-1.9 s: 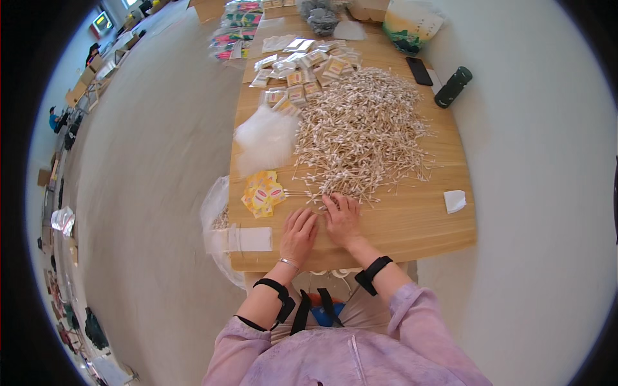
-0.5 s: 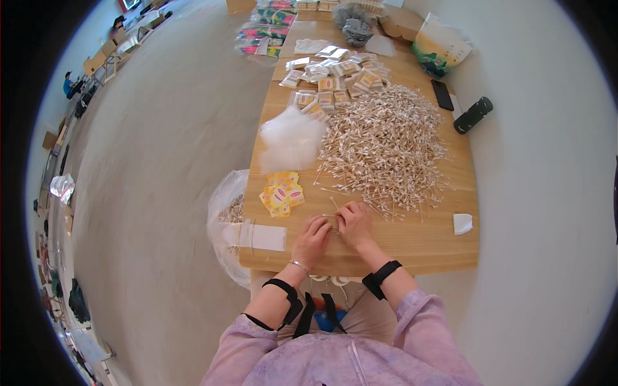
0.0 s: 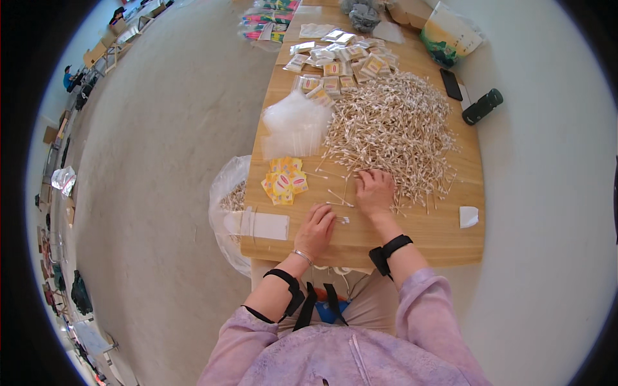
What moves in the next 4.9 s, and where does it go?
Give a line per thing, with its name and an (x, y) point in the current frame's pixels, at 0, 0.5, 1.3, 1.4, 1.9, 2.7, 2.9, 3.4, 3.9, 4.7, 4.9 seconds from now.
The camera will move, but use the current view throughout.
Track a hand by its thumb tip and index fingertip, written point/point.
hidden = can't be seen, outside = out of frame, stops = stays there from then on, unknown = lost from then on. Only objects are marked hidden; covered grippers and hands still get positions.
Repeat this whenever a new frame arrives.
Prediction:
bunch of cotton swabs: (338, 219) (334, 215) (343, 220) (344, 220) (329, 214) (341, 217) (335, 214) (331, 209) (333, 216) (326, 218) (332, 217)
left hand: (334, 221)/(335, 214) (326, 214)/(330, 204) (341, 219)/(340, 209) (340, 226)/(339, 212) (329, 216)/(322, 195) (339, 221)/(336, 200) (332, 217)/(328, 194) (313, 204)/(309, 187) (304, 201)/(303, 187) (311, 200)/(314, 188) (313, 203)/(316, 189)
right hand: (359, 182)/(361, 174) (339, 217)/(342, 208) (364, 200)/(362, 190) (367, 187)/(364, 180) (338, 211)/(336, 204) (356, 185)/(355, 182) (342, 195)/(342, 194) (322, 232)/(334, 202) (343, 218)/(350, 196) (339, 210)/(338, 196) (348, 205)/(349, 191)

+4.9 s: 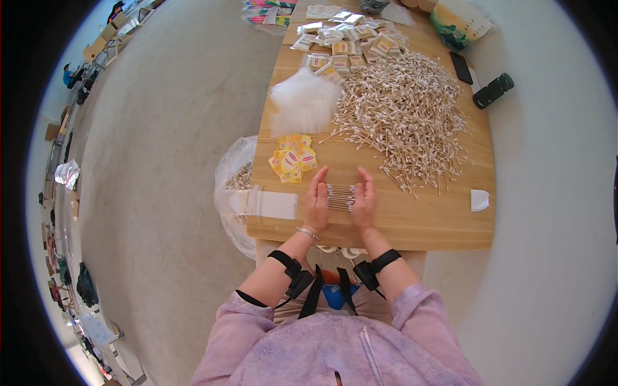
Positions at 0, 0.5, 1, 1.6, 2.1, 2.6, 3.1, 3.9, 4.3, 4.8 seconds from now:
left hand: (321, 182)/(324, 168) (315, 188)/(317, 175) (318, 188)/(318, 175) (337, 203)/(334, 192) (335, 205)/(335, 203) (315, 207)/(315, 204) (310, 207)/(305, 200) (338, 204)/(334, 185) (332, 201)/(326, 180) (324, 197)/(321, 176)
right hand: (357, 184)/(358, 170) (350, 198)/(352, 194) (344, 202)/(344, 199) (351, 191)/(351, 189) (345, 208)/(346, 207) (348, 214)/(350, 215) (338, 210)/(344, 197) (388, 187)/(394, 177) (350, 181)/(350, 179) (355, 182)/(353, 180)

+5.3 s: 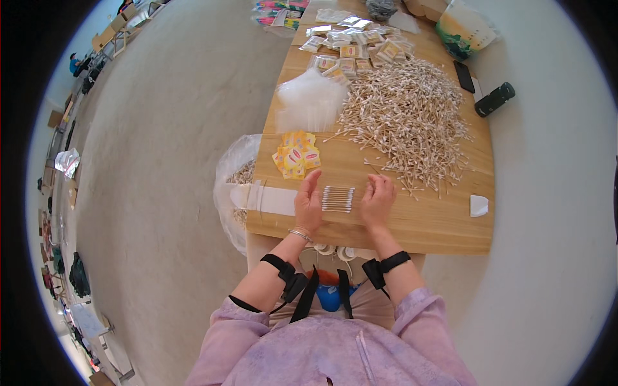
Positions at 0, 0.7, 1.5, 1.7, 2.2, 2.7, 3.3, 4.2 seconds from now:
left hand: (321, 189)/(321, 172) (321, 185)/(319, 171) (314, 180)/(322, 169) (315, 180)/(322, 170) (331, 222)/(328, 202) (341, 231)/(335, 204) (342, 225)/(332, 198) (344, 217)/(333, 191)
right hand: (368, 185)/(370, 176) (354, 182)/(346, 177) (348, 194)/(358, 176) (329, 218)/(348, 187) (328, 220)/(349, 185) (330, 217)/(348, 185) stops

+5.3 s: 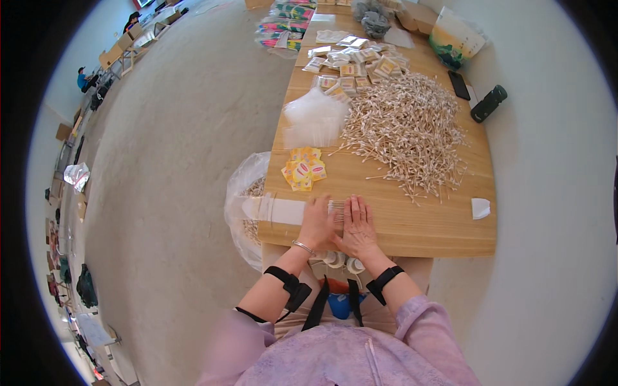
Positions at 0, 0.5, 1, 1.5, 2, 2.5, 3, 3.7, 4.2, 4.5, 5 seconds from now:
bunch of cotton swabs: (338, 211) (332, 212) (312, 208) (292, 211) (289, 212) (272, 209) (256, 206) (250, 209) (260, 209) stops
yellow label card: hidden hidden hidden hidden hidden hidden hidden hidden (309, 172) (308, 175) (265, 207)
left hand: (335, 214)/(330, 197) (321, 202)/(323, 190) (298, 196)/(305, 186) (281, 199)/(290, 189) (279, 212)/(277, 189) (260, 222)/(263, 199) (258, 221)/(251, 191) (255, 201)/(258, 205) stops
right hand: (330, 233)/(349, 200) (326, 231)/(342, 203) (307, 225)/(322, 200) (290, 228)/(306, 201) (288, 233)/(302, 203) unknown

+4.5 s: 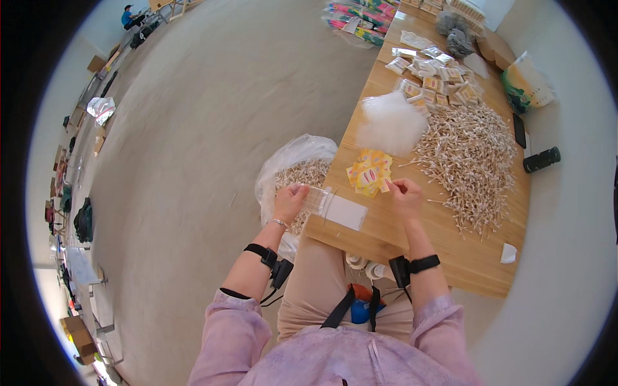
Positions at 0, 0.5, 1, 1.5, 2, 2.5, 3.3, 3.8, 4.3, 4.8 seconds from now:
yellow label card: (383, 184) (333, 204) (316, 201) (315, 200) (320, 200) (312, 199) stops
left hand: (307, 187)/(309, 192) (309, 188)/(310, 192) (308, 188)/(310, 191) (309, 187)/(312, 191) (307, 185)/(309, 193) (303, 184)/(293, 169) (394, 218)/(400, 211) (393, 219)/(397, 210) (392, 215)/(394, 205) (390, 220)/(392, 217)
right hand: (386, 184)/(391, 187) (333, 204)/(336, 208) (319, 201)/(323, 207) (321, 206)/(325, 201) (328, 218)/(331, 201) (457, 212)/(477, 208) (439, 199)/(446, 185) (426, 221)/(434, 211) (421, 226)/(424, 221) (416, 214)/(418, 211)

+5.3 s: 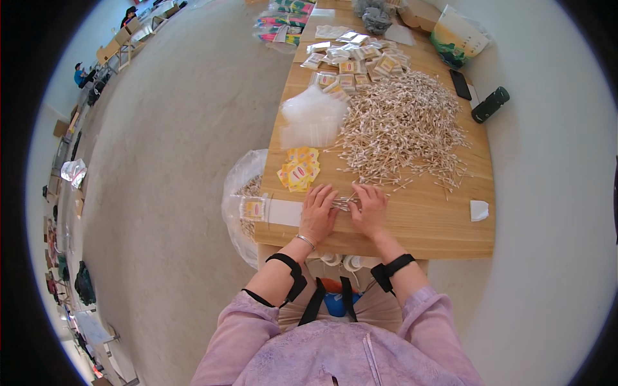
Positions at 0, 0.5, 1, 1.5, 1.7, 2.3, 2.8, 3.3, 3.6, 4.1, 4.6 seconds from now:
bunch of cotton swabs: (342, 204) (347, 205) (340, 203) (332, 203) (332, 199) (332, 201) (335, 197) (339, 206) (338, 206) (333, 206) (327, 208)
left hand: (336, 207)/(337, 193) (337, 207)/(338, 200) (336, 210)/(335, 194) (325, 205)/(325, 187) (319, 202)/(320, 185) (318, 199)/(320, 186) (318, 199)/(320, 186) (314, 198)/(313, 184) (321, 198)/(322, 186) (310, 192)/(315, 181) (308, 191)/(317, 181)
right hand: (350, 205)/(352, 187) (372, 206)/(372, 201) (350, 190)/(346, 186) (334, 219)/(342, 193) (327, 222)/(339, 191) (328, 224)/(341, 193) (329, 214)/(344, 182) (358, 200)/(364, 186) (352, 199)/(356, 185) (350, 195)/(353, 182) (324, 226)/(335, 196)

